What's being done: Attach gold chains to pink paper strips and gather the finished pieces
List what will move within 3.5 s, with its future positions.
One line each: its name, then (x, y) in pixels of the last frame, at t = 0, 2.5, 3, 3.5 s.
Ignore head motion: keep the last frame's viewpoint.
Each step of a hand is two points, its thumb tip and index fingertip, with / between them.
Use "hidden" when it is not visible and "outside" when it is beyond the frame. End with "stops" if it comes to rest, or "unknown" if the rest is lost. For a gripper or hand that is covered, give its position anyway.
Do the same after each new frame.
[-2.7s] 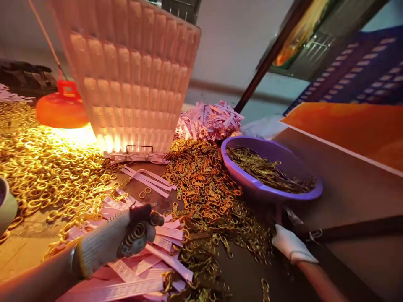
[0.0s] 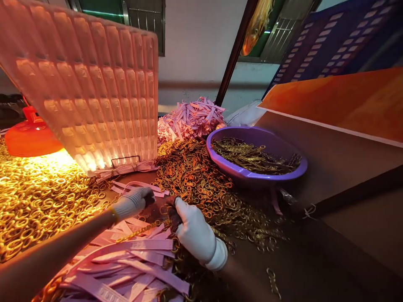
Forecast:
handful of gold rings: hidden hidden (111, 258) (124, 238)
right hand: (178, 219)/(167, 208) (190, 245)/(192, 236) (272, 239)/(270, 243) (239, 229)/(229, 233)

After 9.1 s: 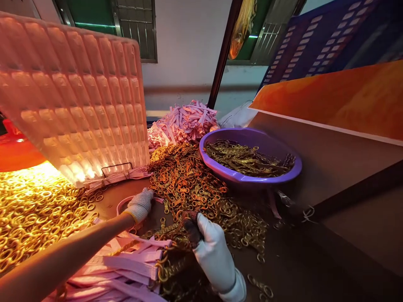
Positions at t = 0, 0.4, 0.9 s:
gold chain clasp: (174, 228) (172, 229) (157, 220)
pink paper strip: (153, 199) (157, 203) (123, 214)
right hand: (189, 223)/(182, 222) (188, 221)/(178, 212) (171, 234)/(163, 232)

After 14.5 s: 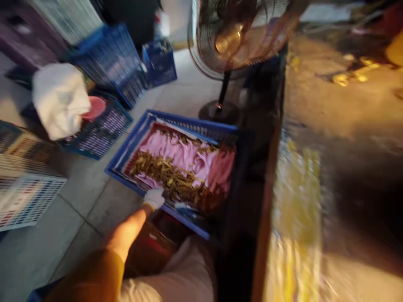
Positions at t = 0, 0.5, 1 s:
blue plastic crate of finished strips: (176, 168) (170, 156) (158, 161)
left hand: (166, 196)/(163, 196) (168, 195)/(162, 196) (154, 191)/(152, 191)

